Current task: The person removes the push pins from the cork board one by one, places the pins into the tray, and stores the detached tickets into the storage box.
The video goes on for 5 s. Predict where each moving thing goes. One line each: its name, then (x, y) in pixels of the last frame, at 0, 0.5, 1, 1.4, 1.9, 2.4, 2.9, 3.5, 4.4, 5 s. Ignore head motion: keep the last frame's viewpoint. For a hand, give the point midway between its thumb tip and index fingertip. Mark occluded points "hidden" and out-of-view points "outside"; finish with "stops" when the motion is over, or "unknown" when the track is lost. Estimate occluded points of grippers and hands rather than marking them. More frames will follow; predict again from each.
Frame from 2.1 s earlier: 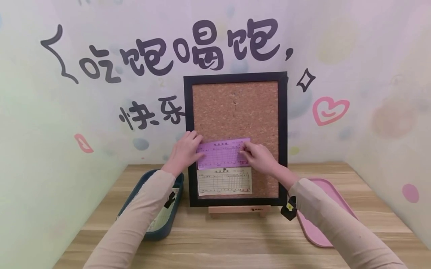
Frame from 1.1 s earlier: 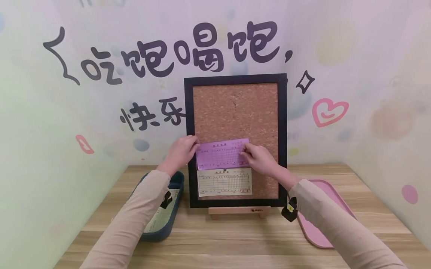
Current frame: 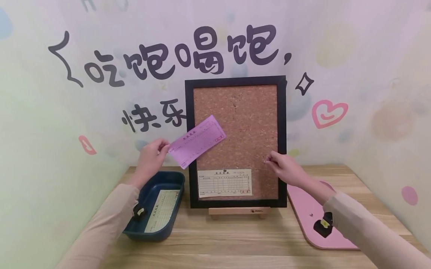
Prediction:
purple paper ticket: (197, 141) (175, 150) (158, 170) (148, 186) (155, 198) (158, 201) (161, 204) stops
small metal push pin: (265, 161) (282, 171) (304, 186) (317, 202) (319, 214) (319, 220) (317, 220) stops
left hand: (170, 146) (147, 157) (131, 179) (127, 195) (135, 206) (138, 210) (141, 212) (144, 215) (164, 195) (190, 175)
right hand: (265, 163) (283, 173) (304, 189) (317, 203) (320, 213) (318, 220) (316, 220) (315, 220) (314, 215) (287, 191)

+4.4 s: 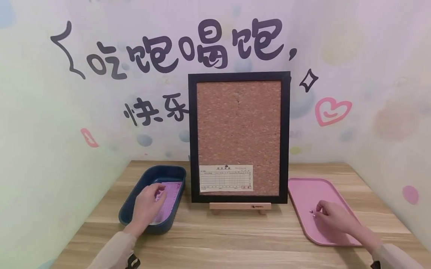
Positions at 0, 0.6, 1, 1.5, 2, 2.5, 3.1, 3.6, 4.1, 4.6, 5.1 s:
left hand: (166, 189) (192, 170) (196, 169) (197, 171) stops
right hand: (314, 212) (288, 188) (265, 182) (241, 173) (231, 167) (227, 167) stops

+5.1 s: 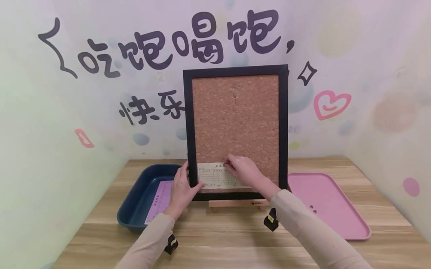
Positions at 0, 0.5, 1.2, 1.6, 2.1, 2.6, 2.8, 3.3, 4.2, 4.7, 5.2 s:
small metal push pin: (225, 163) (226, 163) (226, 162) (226, 163) (231, 165) (235, 168) (235, 169) (235, 170) (236, 170) (236, 171) (253, 177)
left hand: (196, 171) (196, 171) (196, 171) (196, 171) (195, 171) (200, 166) (202, 166) (204, 168) (203, 170) (202, 171) (195, 172)
right hand: (224, 165) (225, 165) (224, 165) (226, 167) (231, 169) (235, 172) (235, 172) (235, 173) (234, 173) (236, 174) (244, 178)

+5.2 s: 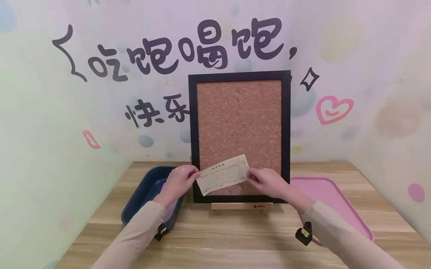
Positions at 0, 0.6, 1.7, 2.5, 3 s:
cream paper ticket: (223, 175) (192, 170) (162, 183) (166, 190) (167, 197)
small metal push pin: (256, 180) (277, 187) (310, 205) (318, 211) (318, 212)
left hand: (198, 174) (165, 177) (140, 196) (148, 204) (150, 207)
right hand: (247, 180) (276, 189) (310, 206) (318, 212) (317, 213)

